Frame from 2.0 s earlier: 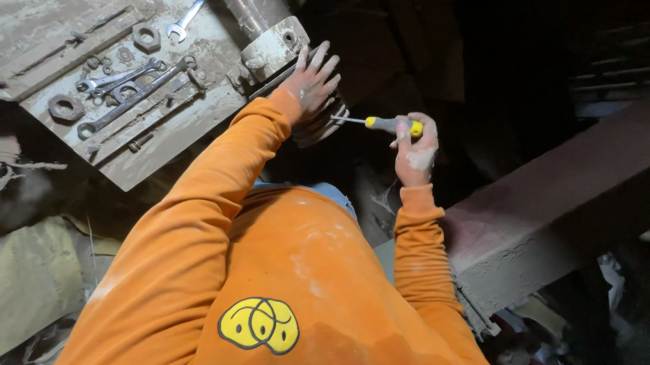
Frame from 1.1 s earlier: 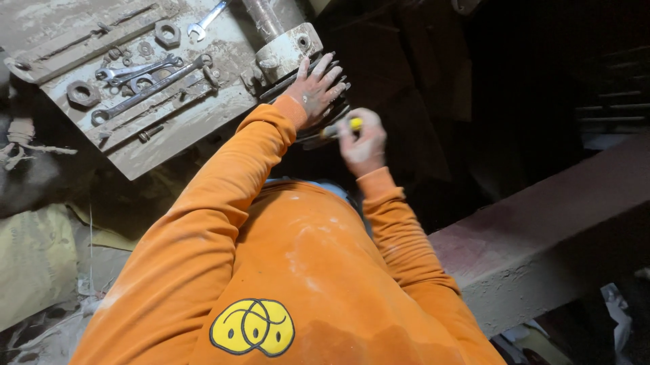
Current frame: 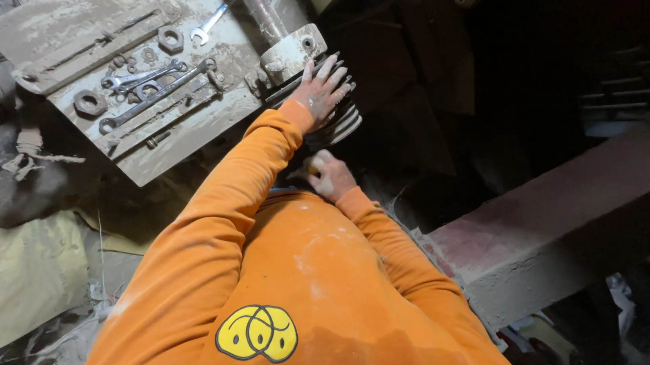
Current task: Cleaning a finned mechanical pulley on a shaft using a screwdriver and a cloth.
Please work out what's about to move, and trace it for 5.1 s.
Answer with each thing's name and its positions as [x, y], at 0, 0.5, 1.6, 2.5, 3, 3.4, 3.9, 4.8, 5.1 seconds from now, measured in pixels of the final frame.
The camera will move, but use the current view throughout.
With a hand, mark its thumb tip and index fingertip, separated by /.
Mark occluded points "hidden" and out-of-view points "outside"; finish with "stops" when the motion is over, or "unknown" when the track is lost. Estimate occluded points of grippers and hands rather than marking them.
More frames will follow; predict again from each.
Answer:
yellow and gray screwdriver: [308, 171] [364, 144] [384, 165] [391, 118] [377, 126] [404, 128] [381, 130] [358, 145] [359, 129]
left hand: [334, 107]/[349, 81] [336, 112]/[350, 84] [310, 144]/[308, 134] [326, 147]/[345, 97] [344, 100]/[346, 75] [344, 109]/[354, 81] [342, 109]/[354, 80] [329, 113]/[347, 86] [335, 99]/[353, 77]
right hand: [312, 171]/[315, 164] [374, 137]/[387, 132] [403, 172]/[409, 168] [414, 102]/[424, 100] [377, 123]/[395, 118] [420, 118]/[437, 117] [381, 126]/[397, 124] [356, 138]/[367, 136] [358, 119]/[368, 121]

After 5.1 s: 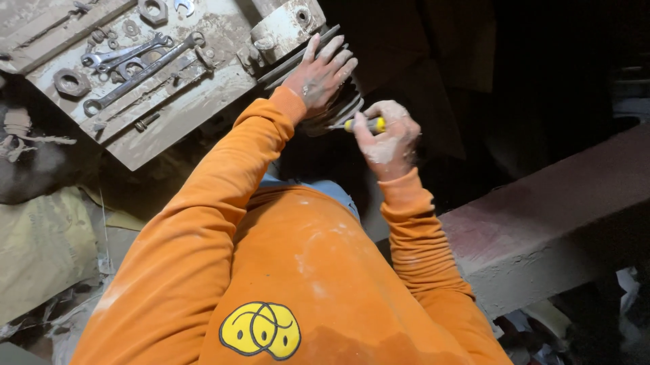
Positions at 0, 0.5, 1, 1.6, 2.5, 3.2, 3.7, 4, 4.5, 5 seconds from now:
yellow and gray screwdriver: [356, 126] [360, 134] [328, 142] [349, 138] [357, 144] [367, 133] [343, 152] [366, 151] [360, 153] [348, 151]
finned metal pulley: [318, 84] [316, 88] [315, 87] [310, 87] [315, 91] [313, 92] [314, 96] [314, 96] [324, 98] [326, 97]
left hand: [334, 84]/[354, 58] [336, 82]/[349, 63] [335, 79]/[348, 61] [352, 80]/[361, 57] [334, 90]/[354, 69] [336, 85]/[350, 68] [334, 90]/[349, 69] [322, 95]/[340, 73] [305, 122]/[325, 89] [312, 123]/[325, 88]
right hand: [356, 114]/[366, 117] [371, 118]/[377, 125] [334, 137]/[343, 137] [353, 126]/[362, 130] [361, 133]/[367, 139] [370, 118]/[375, 126] [348, 146]/[344, 153] [377, 149]/[390, 145] [363, 153]/[375, 149] [348, 150]/[356, 147]

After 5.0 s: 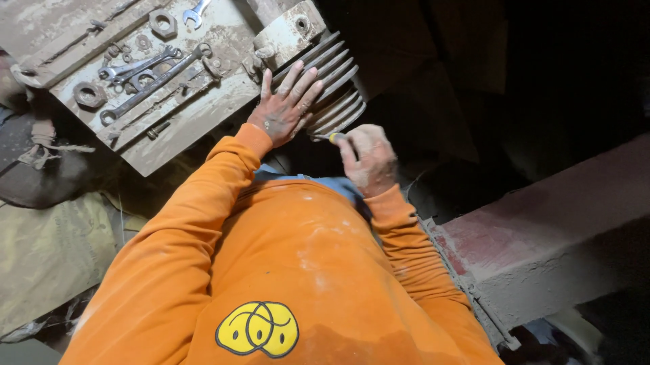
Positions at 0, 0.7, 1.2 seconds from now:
yellow and gray screwdriver: [340, 140] [329, 135] [313, 141]
finned metal pulley: [321, 89] [311, 101] [309, 105]
left hand: [308, 116]/[320, 80] [312, 108]/[332, 82] [320, 107]/[338, 81]
right hand: [341, 139]/[349, 136] [336, 126]/[343, 127] [308, 140]/[313, 140]

